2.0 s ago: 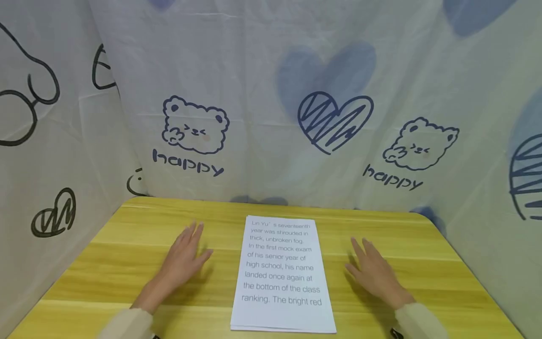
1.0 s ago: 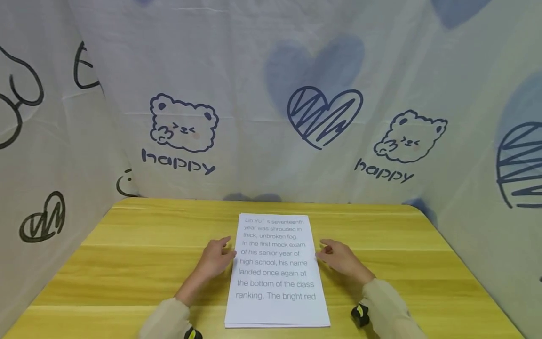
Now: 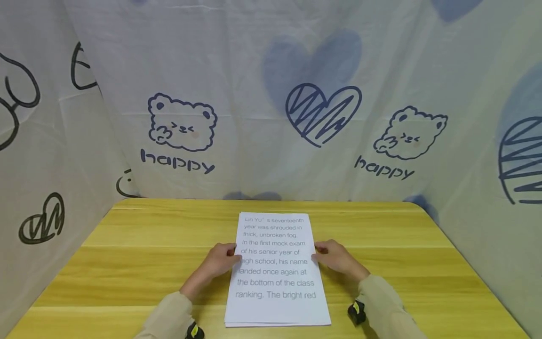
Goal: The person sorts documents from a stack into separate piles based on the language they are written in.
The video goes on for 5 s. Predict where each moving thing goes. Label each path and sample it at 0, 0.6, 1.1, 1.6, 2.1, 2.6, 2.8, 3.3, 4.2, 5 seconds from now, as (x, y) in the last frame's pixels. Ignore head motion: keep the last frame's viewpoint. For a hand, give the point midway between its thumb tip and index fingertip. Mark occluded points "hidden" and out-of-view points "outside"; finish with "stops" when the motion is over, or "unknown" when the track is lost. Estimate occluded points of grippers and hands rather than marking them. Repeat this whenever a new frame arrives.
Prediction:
white sheet with English text: (276, 263) (276, 262) (276, 261) (275, 259) (270, 255) (261, 251) (254, 251) (227, 255) (189, 260) (187, 264)
left hand: (241, 248) (242, 246) (239, 243) (236, 240) (230, 238) (219, 234) (213, 235) (187, 241) (153, 245) (152, 246)
right hand: (308, 246) (308, 243) (306, 241) (309, 240) (308, 236) (301, 233) (295, 233) (269, 235) (235, 239) (234, 240)

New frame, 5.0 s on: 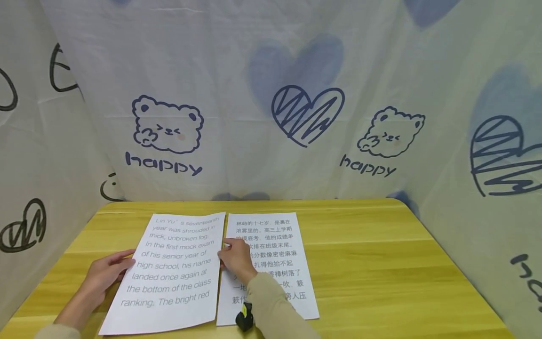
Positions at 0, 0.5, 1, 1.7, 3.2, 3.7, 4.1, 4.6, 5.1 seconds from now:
left hand: (139, 250) (138, 249) (134, 251) (142, 247) (228, 236) (229, 243) (226, 247) stops
right hand: (223, 241) (219, 244) (218, 247) (244, 240) (297, 233) (304, 238) (303, 243) (299, 245) (298, 244)

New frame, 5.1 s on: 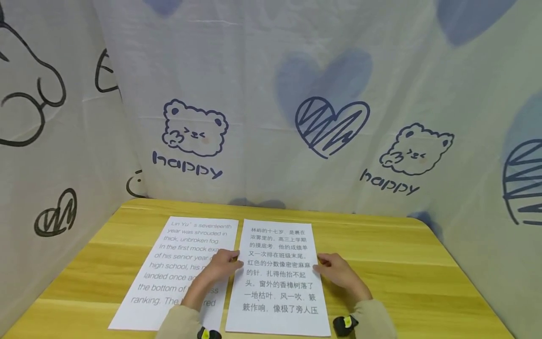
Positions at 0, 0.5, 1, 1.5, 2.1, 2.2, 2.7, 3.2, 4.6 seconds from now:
white sheet with Chinese text: (278, 270) (278, 271) (280, 271) (279, 270) (278, 262) (278, 261) (282, 260) (290, 263) (345, 267)
left hand: (240, 253) (242, 253) (243, 251) (244, 247) (239, 241) (239, 241) (243, 242) (249, 244) (303, 243)
right hand: (311, 255) (308, 257) (309, 254) (310, 251) (314, 249) (314, 248) (319, 244) (325, 244) (367, 243)

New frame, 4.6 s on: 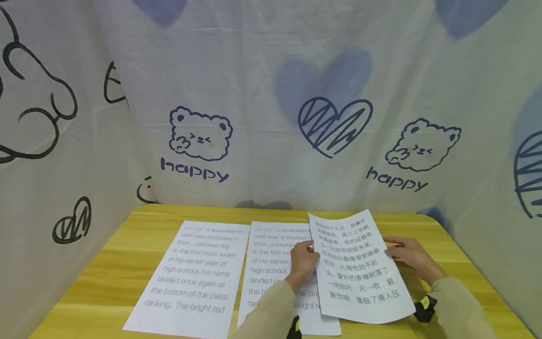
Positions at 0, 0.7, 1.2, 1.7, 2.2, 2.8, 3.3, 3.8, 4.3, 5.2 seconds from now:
white sheet with Chinese text: (353, 266) (371, 273) (376, 273) (371, 269) stops
left hand: (310, 243) (328, 250) (332, 251) (328, 247) (294, 227) (270, 232) (255, 237) (251, 242) (248, 246) (251, 247)
right hand: (376, 241) (398, 250) (398, 253) unknown

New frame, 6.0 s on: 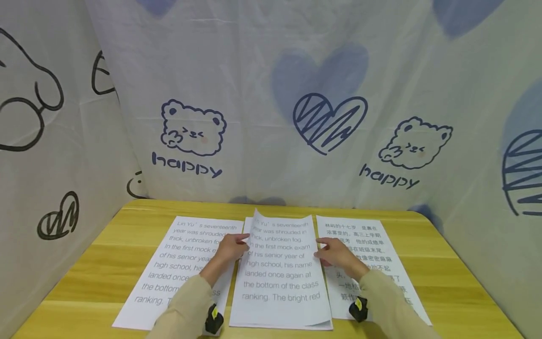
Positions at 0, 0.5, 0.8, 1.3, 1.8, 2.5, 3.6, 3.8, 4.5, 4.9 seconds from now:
white sheet with English text: (282, 266) (283, 262) (285, 258) (280, 259) (259, 261) (229, 265) (189, 268) stops
left hand: (248, 237) (247, 238) (245, 239) (240, 239) (220, 240) (192, 241) (157, 245) (156, 246) (159, 246) (151, 242)
right hand: (313, 243) (316, 240) (319, 238) (317, 241) (298, 246) (271, 250) (235, 249) (232, 251) (233, 259) (232, 254)

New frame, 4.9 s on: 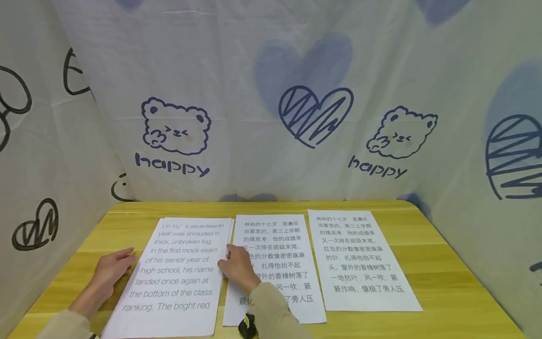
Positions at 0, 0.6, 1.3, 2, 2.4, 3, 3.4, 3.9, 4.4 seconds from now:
left hand: (139, 246) (156, 242) (213, 237) (234, 237) (238, 243) (236, 239) (237, 240) (237, 237) (240, 231)
right hand: (223, 254) (234, 247) (291, 235) (304, 235) (304, 236) (301, 239) (300, 237) (301, 239) (303, 233)

